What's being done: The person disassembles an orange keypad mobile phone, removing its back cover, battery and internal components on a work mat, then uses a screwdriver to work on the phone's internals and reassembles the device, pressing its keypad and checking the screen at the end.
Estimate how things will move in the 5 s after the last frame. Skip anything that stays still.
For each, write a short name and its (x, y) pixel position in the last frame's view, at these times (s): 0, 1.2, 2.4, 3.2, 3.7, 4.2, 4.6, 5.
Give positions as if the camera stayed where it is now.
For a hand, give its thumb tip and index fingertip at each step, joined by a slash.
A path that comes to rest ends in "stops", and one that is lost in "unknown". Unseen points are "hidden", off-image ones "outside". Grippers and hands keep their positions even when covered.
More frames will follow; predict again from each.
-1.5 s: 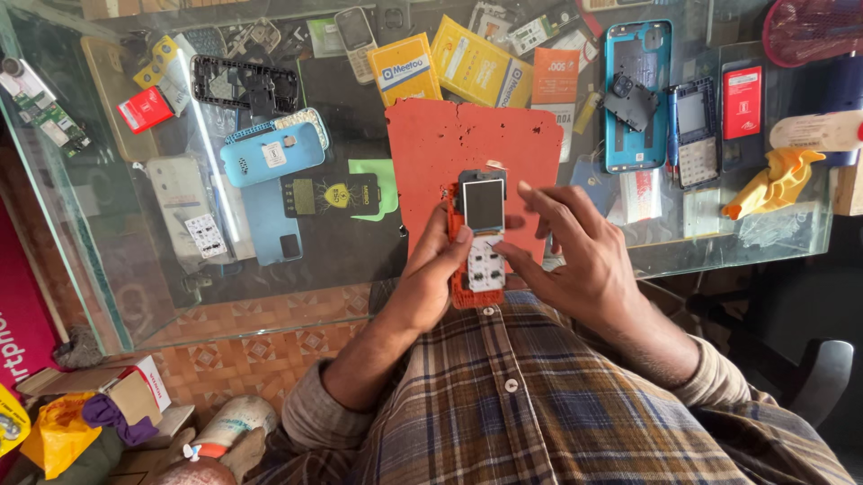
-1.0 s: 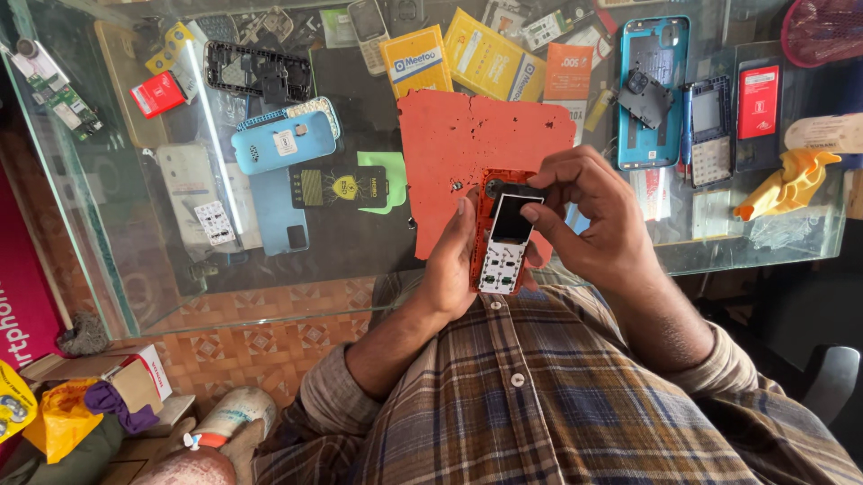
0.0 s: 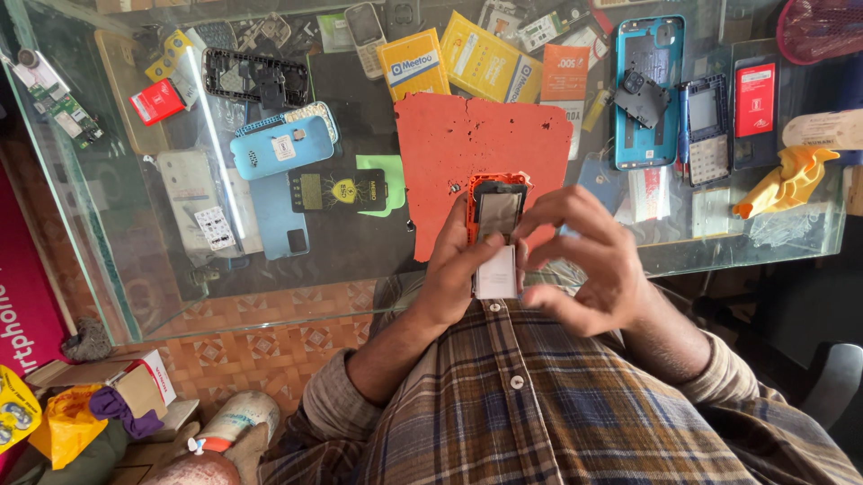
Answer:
orange keypad phone: (496, 236) (508, 237) (513, 255) (516, 256) (504, 246) stops
left hand: (497, 236)/(501, 191) (517, 250)/(521, 195) (505, 228)/(520, 238) (500, 230)/(524, 232) (510, 238)/(503, 186) (514, 240)/(512, 193) (515, 234)/(516, 205) (512, 233)/(515, 204)
right hand: (521, 299)/(537, 267) (529, 211)/(536, 199) (525, 228)/(523, 209) (526, 243)/(530, 189) (544, 226)/(554, 211) (526, 219)/(537, 209) (533, 226)/(539, 217) (531, 220)/(544, 214)

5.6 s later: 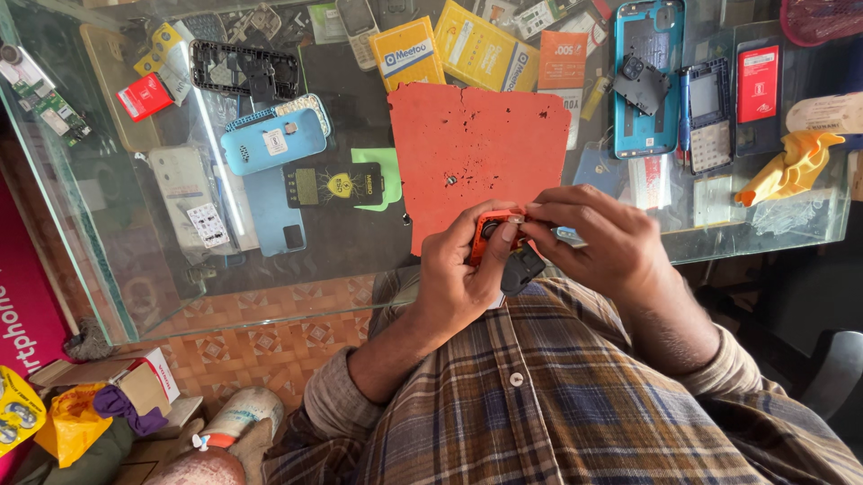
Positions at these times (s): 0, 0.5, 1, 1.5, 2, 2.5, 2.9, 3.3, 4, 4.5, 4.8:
left hand: (512, 229)/(510, 205) (510, 229)/(517, 206) (510, 230)/(514, 204) (508, 227)/(517, 203) (521, 240)/(523, 219) (471, 226)/(514, 202) (488, 244)/(514, 204) (489, 247)/(515, 205) (489, 247)/(509, 202) (497, 266)/(503, 204) (496, 248)/(503, 194)
right hand: (523, 225)/(537, 208) (532, 226)/(548, 218) (534, 222)/(542, 217) (526, 218)/(544, 217) (536, 230)/(547, 214) (556, 254)/(539, 199) (544, 254)/(539, 235) (534, 257)/(532, 237) (527, 253)/(536, 231) (532, 256)/(532, 241) (524, 280)/(526, 243)

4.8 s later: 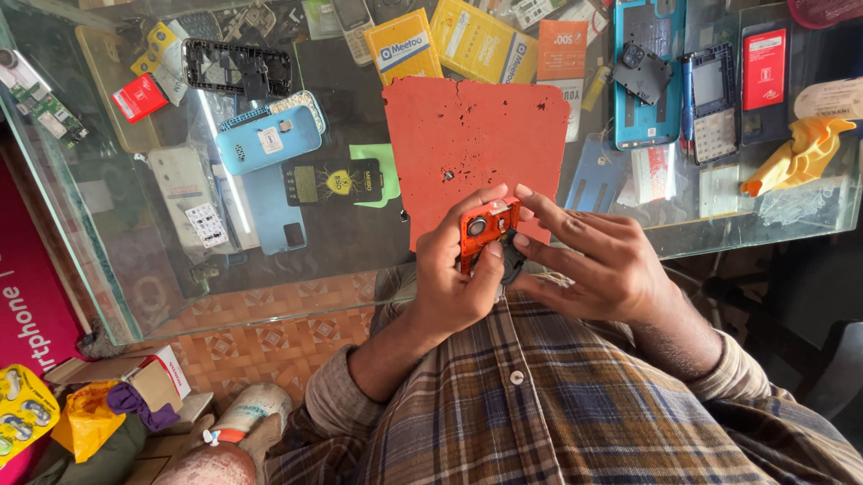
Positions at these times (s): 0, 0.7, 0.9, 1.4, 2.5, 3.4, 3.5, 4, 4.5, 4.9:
orange keypad phone: (491, 241) (506, 245) (505, 244) (492, 250) (519, 249) (514, 244) (514, 245) (513, 254) (499, 249) (504, 245)
left hand: (495, 244)/(501, 189) (506, 256)/(514, 197) (509, 255)/(517, 198) (493, 242)/(501, 181) (515, 257)/(519, 197) (518, 251)/(523, 208) (523, 251)/(529, 209) (495, 240)/(514, 205) (492, 237)/(502, 178) (502, 236)/(514, 181)
right hand: (524, 276)/(525, 238) (528, 232)/(526, 214) (527, 233)/(528, 217) (550, 243)/(532, 183) (546, 247)/(530, 226) (533, 252)/(530, 225) (529, 250)/(534, 225) (530, 237)/(535, 213) (522, 231)/(515, 196) (526, 231)/(525, 204)

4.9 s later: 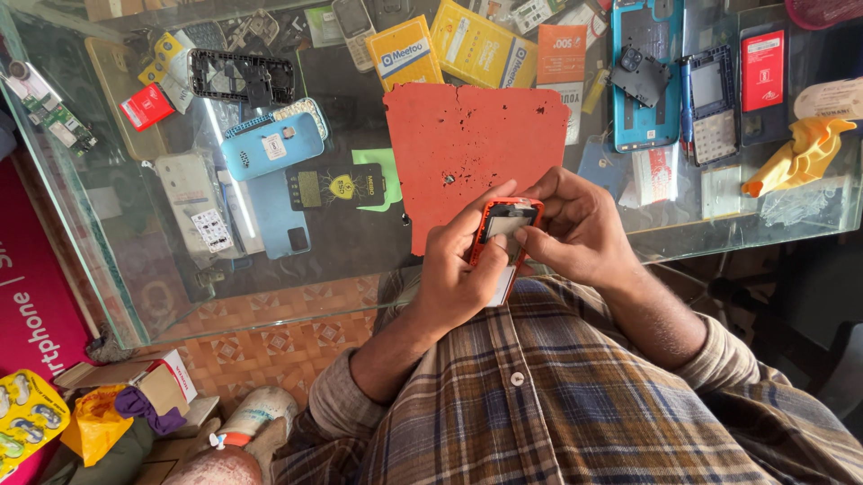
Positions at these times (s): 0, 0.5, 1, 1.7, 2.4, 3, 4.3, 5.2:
orange keypad phone: (504, 248) (498, 197) (498, 200) (479, 224) (507, 240) (512, 239) (462, 188) (456, 191)
left hand: (502, 239)/(513, 184) (467, 216)/(485, 172) (480, 223)/(487, 171) (456, 222)/(468, 195) (492, 242)/(502, 218) (499, 249)/(506, 231) (481, 189)/(496, 162) (431, 207)/(406, 163)
right hand: (526, 234)/(525, 207) (481, 271)/(508, 184) (545, 211)/(531, 177) (506, 258)/(508, 225) (536, 233)/(531, 195) (549, 223)/(546, 212) (683, 152)/(710, 142) (677, 171)/(728, 141)

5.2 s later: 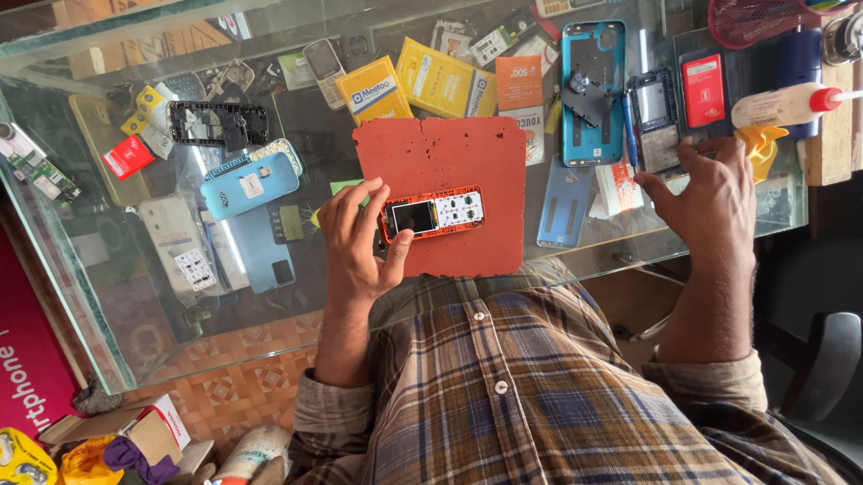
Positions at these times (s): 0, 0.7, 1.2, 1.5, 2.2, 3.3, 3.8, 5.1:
orange keypad phone: (433, 214) (435, 216) (434, 214) (448, 210) (481, 202) (482, 201) stops
yellow cloth: (760, 148) (760, 148) (748, 157) (763, 151) (452, 199) (466, 209) (446, 222) (455, 203)
left hand: (410, 231)/(383, 191) (428, 246)/(395, 195) (426, 244)/(393, 201) (450, 245)/(409, 199) (460, 243)/(439, 201) (460, 242)/(442, 208) (454, 242)/(442, 208) (463, 239)/(442, 210)
right hand: (642, 181)/(685, 150) (646, 167)/(677, 149) (742, 170)/(769, 169) (755, 190)/(763, 192) (477, 226)/(462, 203) (481, 235)/(477, 207) (460, 251)/(460, 218) (480, 230)/(463, 202)

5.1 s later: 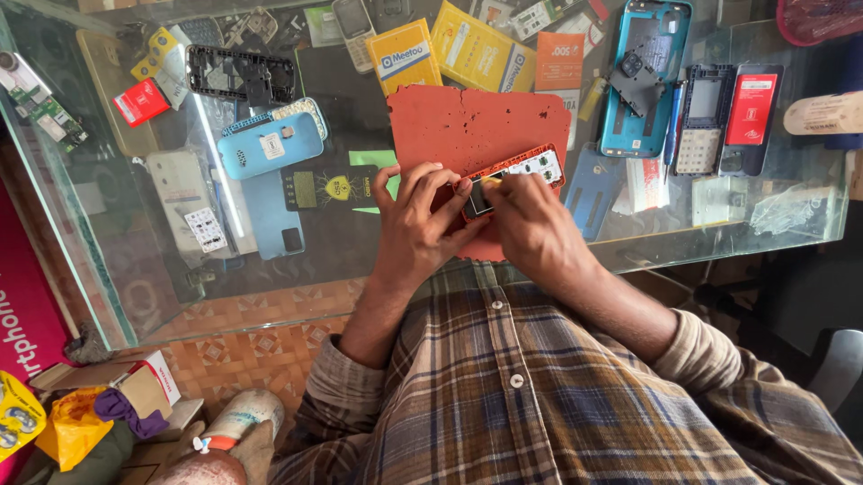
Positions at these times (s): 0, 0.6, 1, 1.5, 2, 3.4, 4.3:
orange keypad phone: (511, 181) (508, 182) (508, 183) (508, 181) (508, 183) (503, 181) (451, 194)
yellow cloth: (491, 185) (500, 181) (505, 181) (500, 172) (479, 189) (720, 193) (797, 182)
left hand: (482, 223)/(464, 191) (483, 221)/(465, 188) (481, 219)/(465, 187) (479, 220)/(465, 188) (477, 226)/(466, 186) (478, 219)/(458, 181) (408, 212)/(407, 148)
right hand: (502, 215)/(488, 183) (512, 217)/(501, 184) (515, 216)/(503, 184) (511, 214)/(503, 178) (484, 222)/(479, 189) (740, 186)/(734, 168) (661, 168)/(707, 161)

